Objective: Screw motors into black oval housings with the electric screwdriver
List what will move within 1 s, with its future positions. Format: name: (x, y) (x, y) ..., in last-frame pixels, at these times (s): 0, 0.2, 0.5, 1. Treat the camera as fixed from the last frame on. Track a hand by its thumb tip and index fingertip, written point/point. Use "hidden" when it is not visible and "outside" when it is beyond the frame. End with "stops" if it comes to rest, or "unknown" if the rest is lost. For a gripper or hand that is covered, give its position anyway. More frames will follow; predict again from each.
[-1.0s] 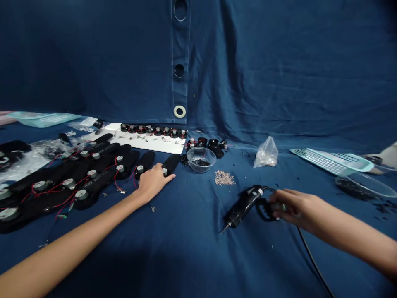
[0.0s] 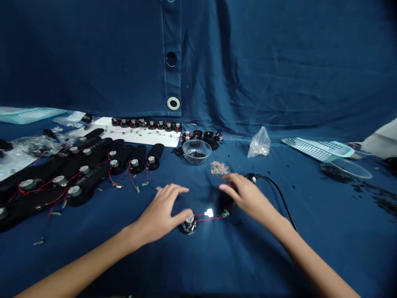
black electric screwdriver: (233, 197) (235, 198) (237, 195) (270, 163)
round motor with red wires: (189, 223) (189, 224) (191, 217) (205, 196)
left hand: (190, 211)/(189, 193) (197, 239)/(198, 209) (197, 231)/(199, 201) (211, 211)/(212, 193)
right hand: (219, 187)/(220, 182) (231, 191)/(232, 187) (234, 182)/(258, 175) (276, 153)/(280, 158)

